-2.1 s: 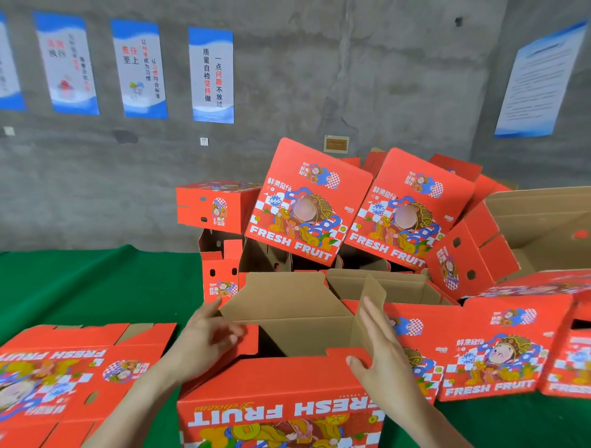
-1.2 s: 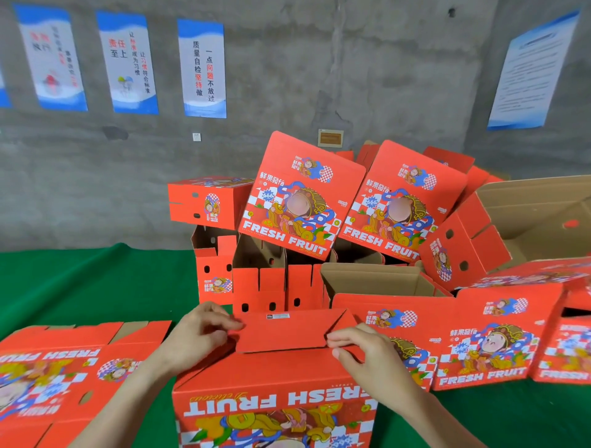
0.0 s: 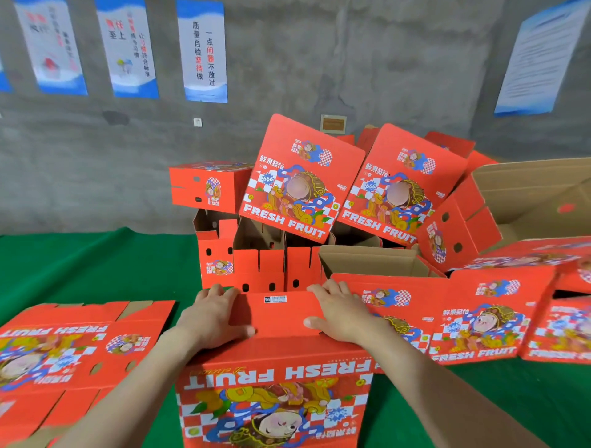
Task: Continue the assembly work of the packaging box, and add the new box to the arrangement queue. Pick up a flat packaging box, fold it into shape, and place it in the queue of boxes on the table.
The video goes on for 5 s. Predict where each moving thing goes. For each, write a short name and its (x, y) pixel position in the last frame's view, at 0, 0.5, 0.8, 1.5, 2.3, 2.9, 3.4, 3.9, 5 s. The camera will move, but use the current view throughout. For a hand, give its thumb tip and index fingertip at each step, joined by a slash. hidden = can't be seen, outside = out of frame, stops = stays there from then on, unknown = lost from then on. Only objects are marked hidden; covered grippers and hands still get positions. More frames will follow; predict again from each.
red Fresh Fruit cardboard box: (275, 371) (253, 380) (197, 312) (259, 208) (392, 202) (394, 204) (395, 205) (392, 209) (392, 209)
red Fresh Fruit cardboard box: (60, 360) (60, 360) (60, 360) (60, 360) (60, 360) (60, 360) (60, 360) (13, 359) (27, 373)
left hand: (255, 325)/(239, 288) (161, 288)/(179, 315) (95, 299)/(104, 283) (197, 282)/(189, 225) (330, 245)/(324, 210) (336, 256)/(317, 218) (291, 265)/(292, 245) (34, 412)/(36, 397) outside
right hand: (304, 318)/(306, 283) (325, 269)/(326, 295) (278, 255)/(290, 251) (329, 266)/(344, 235) (376, 226)/(408, 185) (368, 216)/(408, 178) (352, 225)/(353, 203) (200, 343)/(195, 331) (145, 380)/(169, 345)

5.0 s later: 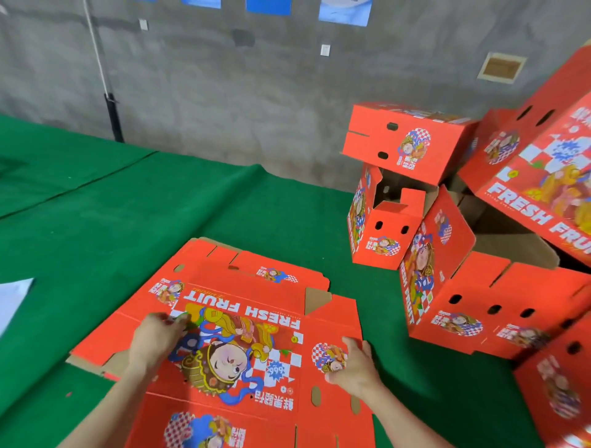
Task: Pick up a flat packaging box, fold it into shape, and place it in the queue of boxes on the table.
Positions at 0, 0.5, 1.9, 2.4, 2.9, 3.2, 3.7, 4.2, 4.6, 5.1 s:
red Fresh Fruit cardboard box: (245, 356) (293, 399) hidden hidden hidden hidden hidden hidden hidden hidden
left hand: (188, 315)/(177, 333) (168, 306)/(182, 306) (433, 411)/outside unknown
right hand: (325, 374)/(343, 335) (428, 315)/(426, 339) outside outside outside unknown

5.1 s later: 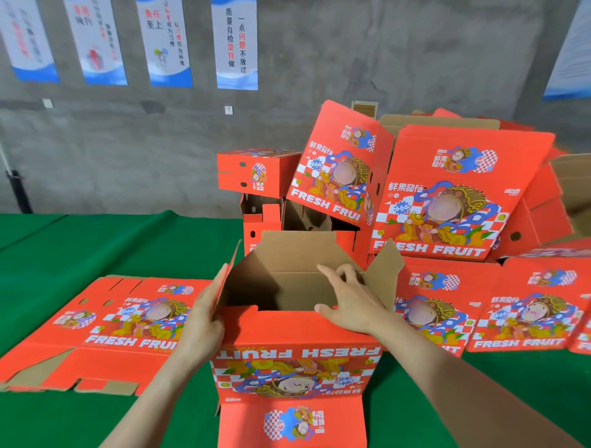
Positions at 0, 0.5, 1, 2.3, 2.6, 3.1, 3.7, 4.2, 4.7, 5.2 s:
red Fresh Fruit cardboard box: (295, 349) (297, 344) (292, 345) (293, 348) (292, 345) (273, 303) (265, 288) (279, 326) (278, 322) (303, 299)
left hand: (211, 323)/(227, 265) (251, 286)/(260, 268) (247, 290)/(256, 258) (274, 305)/(260, 272) (261, 274)/(243, 255) (192, 242)/(214, 267) (193, 337)/(198, 299) (220, 343)/(215, 332) (224, 317)/(224, 304) (255, 279)/(255, 281)
right hand: (314, 306)/(317, 271) (316, 300)/(321, 257) (369, 272)/(390, 233) (329, 298)/(341, 265) (346, 268)/(361, 261) (357, 253)/(336, 266) (326, 315)/(335, 295) (317, 331)/(336, 319) (323, 298)/(323, 278) (342, 269)/(335, 242)

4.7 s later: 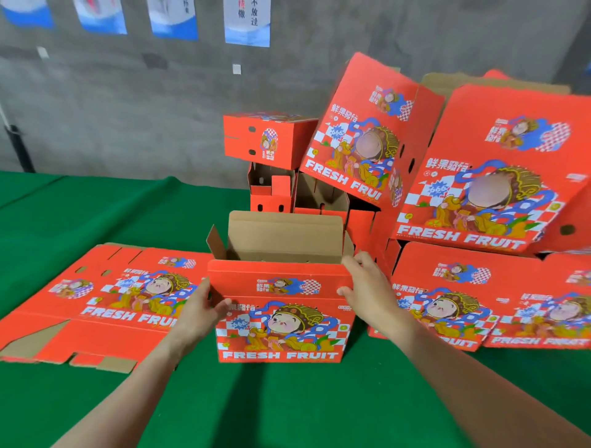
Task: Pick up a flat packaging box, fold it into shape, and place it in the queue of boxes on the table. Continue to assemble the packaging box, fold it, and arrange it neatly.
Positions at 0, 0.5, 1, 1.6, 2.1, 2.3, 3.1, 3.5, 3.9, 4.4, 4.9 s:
red Fresh Fruit cardboard box: (284, 303) (311, 280) (332, 277) (343, 272) stops
red Fresh Fruit cardboard box: (111, 300) (111, 300) (111, 300) (105, 298) (92, 322) (102, 327) (50, 292) (31, 264) (121, 297) (445, 394) (415, 388)
left hand: (229, 300)/(228, 285) (262, 258)/(262, 260) (272, 266)/(277, 248) (135, 310)/(129, 307) (141, 348)/(150, 332) (99, 327)/(65, 323) (28, 272)/(39, 269) (29, 226)/(48, 235) (201, 238)/(170, 177) (385, 299)/(306, 199) (245, 241)/(269, 243)
right hand: (339, 286)/(340, 264) (360, 254)/(354, 223) (324, 269)/(292, 228) (264, 255)/(244, 232) (208, 296)/(204, 279) (206, 328)/(218, 305) (116, 323)/(128, 293) (148, 300)/(126, 294) (250, 262)/(280, 273) (359, 273)/(360, 272) (383, 218)/(391, 205)

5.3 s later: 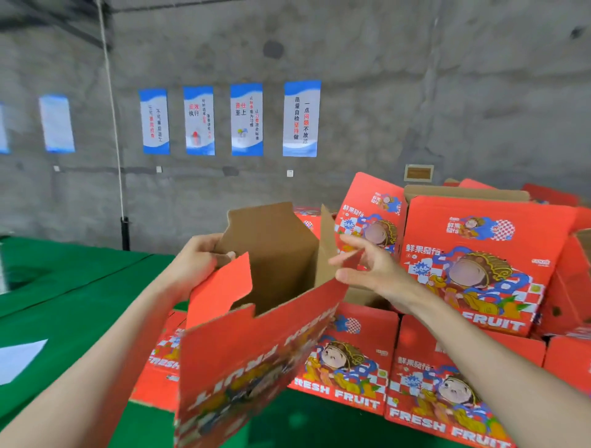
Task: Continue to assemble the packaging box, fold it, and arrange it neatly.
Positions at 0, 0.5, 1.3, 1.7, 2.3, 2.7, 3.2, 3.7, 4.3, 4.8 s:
red Fresh Fruit cardboard box: (259, 323) (236, 340) (345, 384) (349, 384) (341, 390) (329, 399) (324, 403) (327, 403) (324, 401) (323, 406)
left hand: (233, 259)/(240, 258) (244, 259)/(252, 256) (294, 298)/(296, 309) (292, 307)/(300, 314) (247, 302)/(250, 321) (242, 320)/(250, 330) (264, 350)/(278, 313) (285, 348)/(284, 312) (286, 329)/(306, 306) (279, 329)/(290, 328)
right hand: (330, 276)/(335, 237) (318, 285)/(331, 295) (411, 364)/(421, 377) (413, 355)/(415, 362) (424, 341)/(448, 389) (393, 352)/(395, 363) (395, 368)/(397, 337) (406, 373)/(366, 326) (402, 365)/(348, 323) (390, 334)/(382, 331)

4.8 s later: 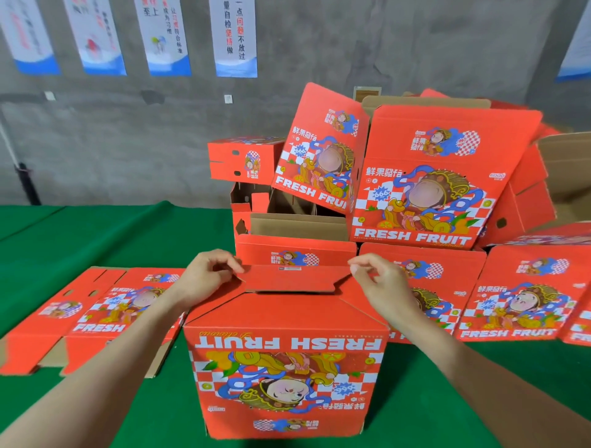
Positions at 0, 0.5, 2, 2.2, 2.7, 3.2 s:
red Fresh Fruit cardboard box: (286, 349) (287, 353) (276, 372) (266, 349) (284, 337) (290, 320)
left hand: (229, 277)/(241, 275) (260, 300)/(251, 257) (180, 325)/(188, 326) (171, 383)/(173, 362) (217, 368)/(216, 348) (230, 318)/(233, 307)
right hand: (352, 266)/(345, 264) (324, 292)/(333, 261) (359, 310)/(342, 307) (346, 344)/(341, 320) (343, 349)/(349, 331) (340, 342)/(343, 335)

